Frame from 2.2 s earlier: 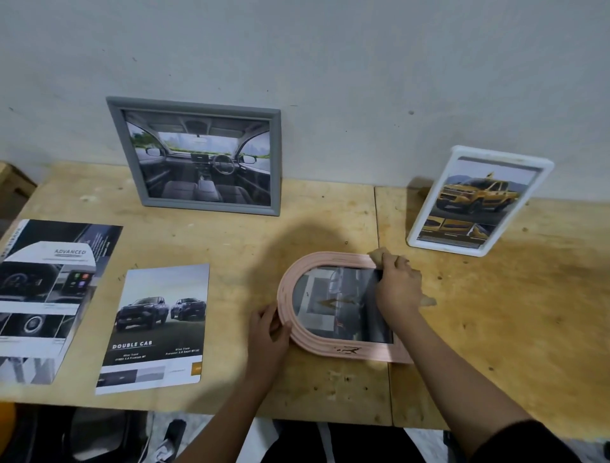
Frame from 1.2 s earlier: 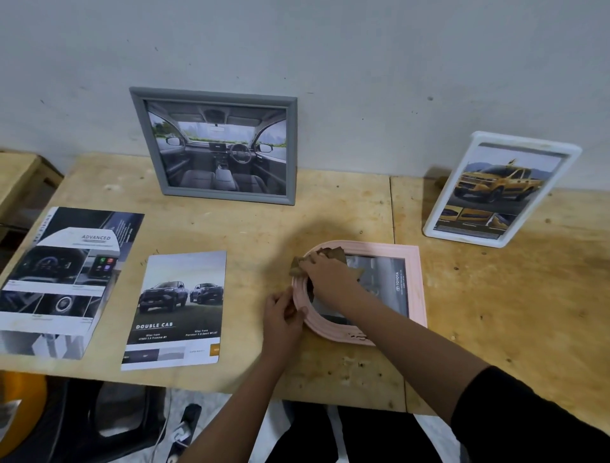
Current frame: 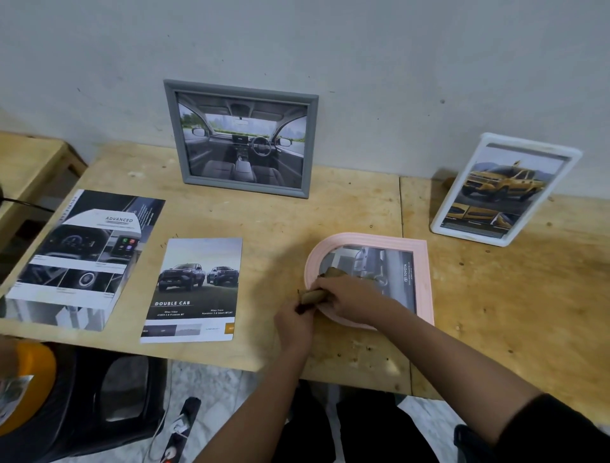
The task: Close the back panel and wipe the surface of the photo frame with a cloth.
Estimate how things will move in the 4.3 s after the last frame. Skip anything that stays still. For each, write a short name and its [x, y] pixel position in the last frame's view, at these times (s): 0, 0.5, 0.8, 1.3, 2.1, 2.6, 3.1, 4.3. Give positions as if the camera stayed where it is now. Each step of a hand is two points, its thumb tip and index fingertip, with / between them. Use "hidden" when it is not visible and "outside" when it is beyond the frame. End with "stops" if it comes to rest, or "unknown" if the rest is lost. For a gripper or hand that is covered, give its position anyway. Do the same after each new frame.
brown cloth: [322, 289] [358, 304] [397, 314] [432, 314] [366, 309] [415, 312] [443, 316] [400, 325]
left hand: [309, 304]/[312, 305] [313, 299]/[306, 292] [314, 298]/[307, 287] [314, 298]/[309, 288] [320, 298]/[309, 292] [318, 298]/[311, 294] [318, 298]/[310, 292] [318, 307]/[312, 299]
right hand: [317, 300]/[311, 292] [358, 333]/[336, 318] [400, 339]/[374, 327] [437, 348]/[411, 329] [338, 333]/[337, 313] [408, 352]/[390, 322] [445, 333]/[431, 304] [405, 344]/[396, 324]

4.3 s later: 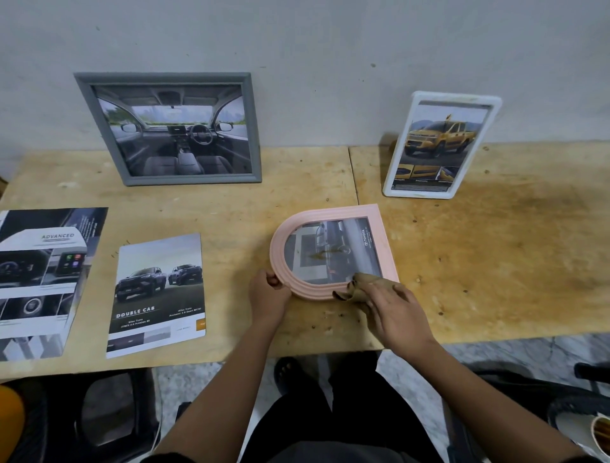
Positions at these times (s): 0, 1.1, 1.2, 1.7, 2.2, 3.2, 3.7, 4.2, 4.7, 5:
brown cloth: [365, 287] [374, 270] [373, 266] [364, 247] [357, 236] [347, 219] [322, 228] [306, 240] [304, 251] [310, 253]
left hand: [286, 286]/[279, 280] [291, 279]/[276, 265] [290, 279]/[275, 265] [291, 279]/[276, 268] [292, 279]/[276, 264] [293, 278]/[278, 266] [293, 276]/[277, 266] [293, 276]/[278, 267] [295, 275]/[279, 264] [296, 269]/[285, 240]
right hand: [372, 304]/[362, 288] [375, 279]/[376, 255] [376, 273]/[375, 250] [366, 250]/[364, 230] [364, 227]/[359, 202] [351, 226]/[351, 208] [326, 239]/[331, 222] [309, 277]/[297, 248] [323, 257]/[302, 254] [335, 256]/[307, 256]

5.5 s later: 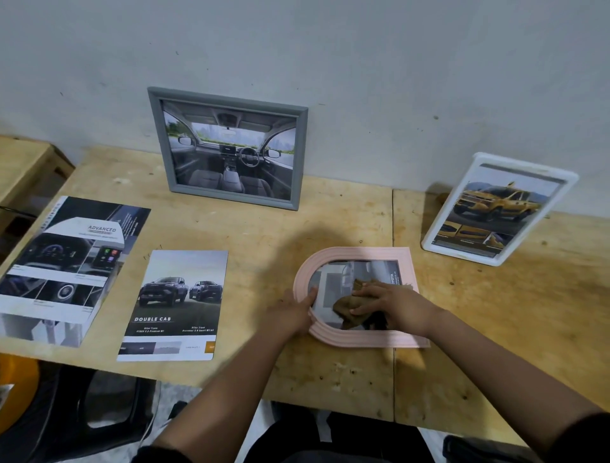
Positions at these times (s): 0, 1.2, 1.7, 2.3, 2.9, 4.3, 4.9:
pink arched photo frame: [358, 295] [359, 296] [362, 295] [358, 295] [366, 265] [370, 165] [372, 165]
brown cloth: [353, 306] [367, 319] [477, 306] [487, 330] stops
left hand: [314, 314]/[314, 283] [314, 315]/[314, 280] [316, 314]/[315, 280] [309, 305]/[299, 300] [324, 214]/[329, 216] [330, 156]/[331, 155] [426, 159]/[429, 151]
right hand: [382, 311]/[353, 309] [390, 317]/[362, 311] [488, 338]/[490, 298] [409, 332]/[419, 323] [422, 255]/[446, 234] [415, 159]/[415, 150] [476, 272]/[479, 260]

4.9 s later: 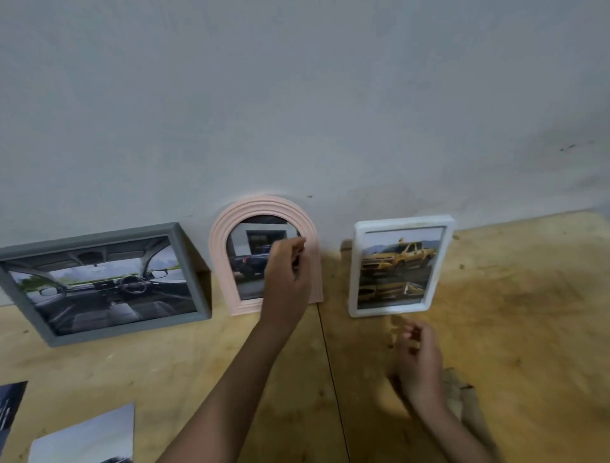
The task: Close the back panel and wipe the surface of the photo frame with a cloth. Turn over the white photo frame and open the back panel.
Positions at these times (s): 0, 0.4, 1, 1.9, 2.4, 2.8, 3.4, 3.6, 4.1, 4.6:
white photo frame: [398, 266] [397, 265] [383, 288] [300, 438] [297, 445] [300, 443] [297, 447] [296, 446] [297, 448] [297, 451]
left hand: [304, 250]/[306, 239] [353, 221]/[360, 233] [331, 239]/[334, 235] [237, 385]/[250, 396] outside/[223, 438] outside/[224, 448] outside/[225, 446] outside/[227, 445] outside/[228, 444] outside/[227, 445]
right hand: [402, 335]/[402, 320] [430, 310]/[423, 291] [430, 342]/[432, 339] outside [283, 412]/[278, 395] [248, 406]/[234, 382] [224, 430]/[235, 387] [224, 427]/[237, 386] [225, 418]/[238, 392] [225, 408]/[234, 389]

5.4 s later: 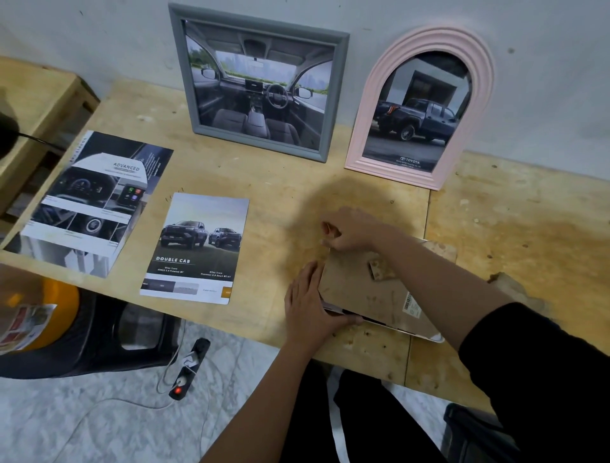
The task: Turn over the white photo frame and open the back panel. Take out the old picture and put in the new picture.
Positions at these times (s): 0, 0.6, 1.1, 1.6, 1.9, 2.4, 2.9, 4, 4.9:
white photo frame: [384, 284] [386, 281] [381, 276] [385, 277] [384, 278] [385, 279] [387, 279] [379, 271] [387, 271]
brown back panel with stand: [383, 281] [370, 267] [428, 258] [507, 282] [518, 262] [550, 241] [531, 237] stops
yellow truck / Safety picture: hidden hidden [390, 282] [390, 282] [390, 282] [390, 282] [390, 282] [385, 278] [361, 196]
left hand: [366, 316]/[320, 260] [353, 313]/[317, 269] [368, 322]/[322, 258] [368, 319]/[326, 260] [366, 318]/[326, 260] [365, 319]/[324, 261] [361, 318]/[322, 259] [359, 309]/[320, 268] [322, 259]/[333, 249]
right hand: [324, 239]/[331, 237] [282, 219]/[311, 235] [470, 165]/[495, 210] [599, 333]/[549, 353] [567, 322]/[531, 320] [566, 278]/[567, 277] [473, 268]/[489, 255] [412, 287]/[434, 242] [383, 241]/[399, 207]

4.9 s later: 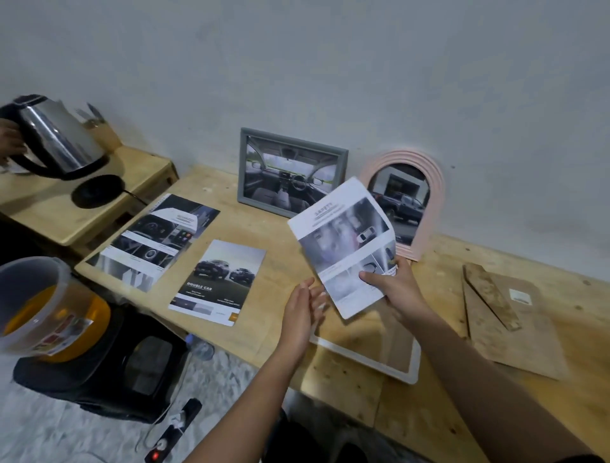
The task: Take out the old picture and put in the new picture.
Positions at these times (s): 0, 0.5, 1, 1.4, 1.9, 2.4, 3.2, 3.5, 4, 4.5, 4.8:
yellow truck / Safety picture: [345, 247] [228, 213] [156, 240] stops
Double Cab picture: [219, 281] [219, 281] [219, 281] [219, 281] [219, 279] [219, 283] [285, 265] [347, 248] [370, 325] [369, 322] [370, 320]
left hand: [309, 284]/[319, 281] [192, 255]/[193, 235] [108, 248]/[117, 239] [113, 253]/[119, 244] [194, 283]/[201, 264] [201, 294]/[208, 271] [258, 273]/[258, 264] [335, 242]/[344, 249] [328, 313]/[328, 307] [340, 333]/[347, 308] [366, 318]/[370, 308]
right hand: [357, 279]/[373, 260] [238, 231]/[248, 233] [157, 264]/[172, 254] [155, 265]/[166, 256] [245, 278]/[252, 274] [227, 295]/[245, 291] [309, 276]/[305, 266] [377, 276]/[361, 252] [367, 359]/[359, 332] [364, 348]/[357, 336] [392, 343]/[386, 328]

